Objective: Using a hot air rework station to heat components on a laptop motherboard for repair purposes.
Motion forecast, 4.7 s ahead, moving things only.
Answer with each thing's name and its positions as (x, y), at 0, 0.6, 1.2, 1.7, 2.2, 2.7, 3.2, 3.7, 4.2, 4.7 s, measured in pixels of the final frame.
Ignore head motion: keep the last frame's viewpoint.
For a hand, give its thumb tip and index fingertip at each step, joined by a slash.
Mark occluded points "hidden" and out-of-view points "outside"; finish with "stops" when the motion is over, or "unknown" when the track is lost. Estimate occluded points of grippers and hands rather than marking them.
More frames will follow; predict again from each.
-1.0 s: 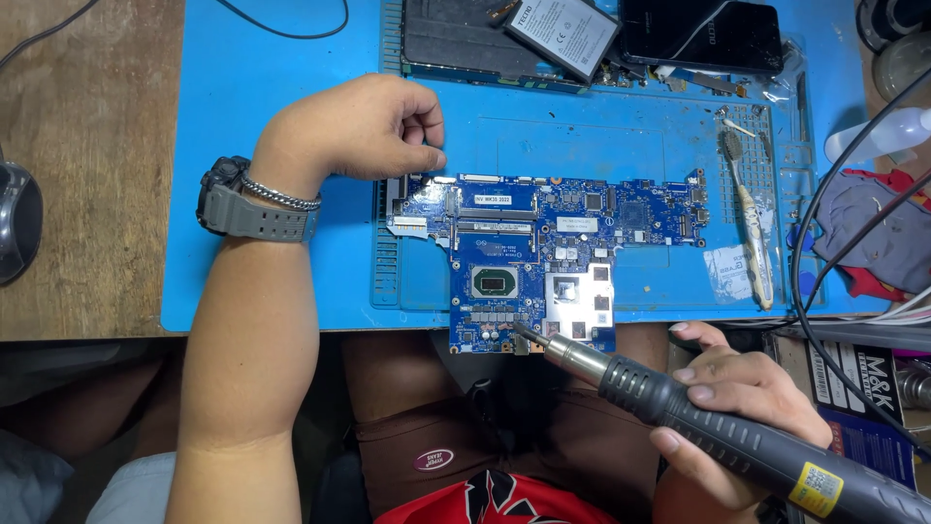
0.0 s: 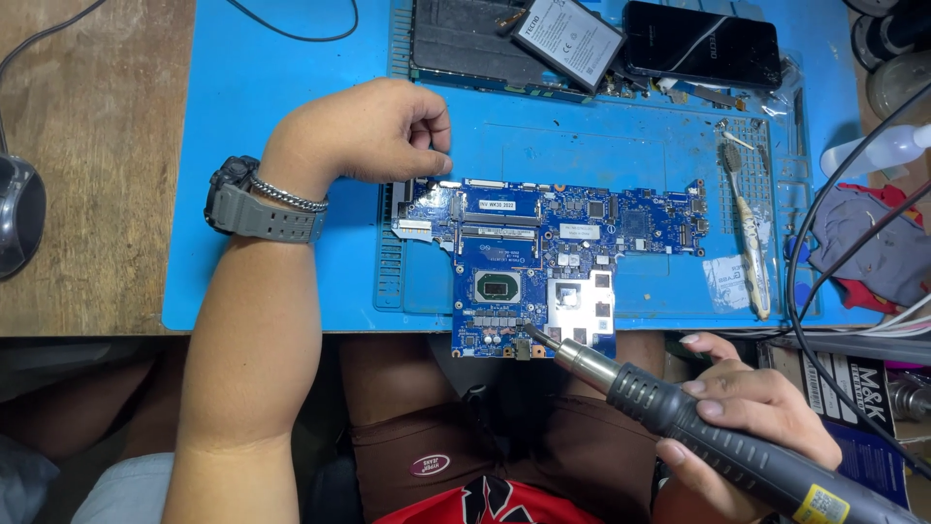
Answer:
black hot air gun with metal nozzle: (684, 419) (655, 439) (656, 437) (673, 425) (659, 414) (656, 414) (648, 407) (631, 413) (638, 424) (665, 420)
right hand: (664, 442)/(703, 414) (641, 467)/(678, 440) (645, 467)/(683, 439) (658, 457)/(704, 427) (647, 443)/(688, 411) (640, 442)/(683, 411) (641, 437)/(677, 400) (621, 442)/(653, 401) (636, 454)/(667, 414) (664, 452)/(694, 414)

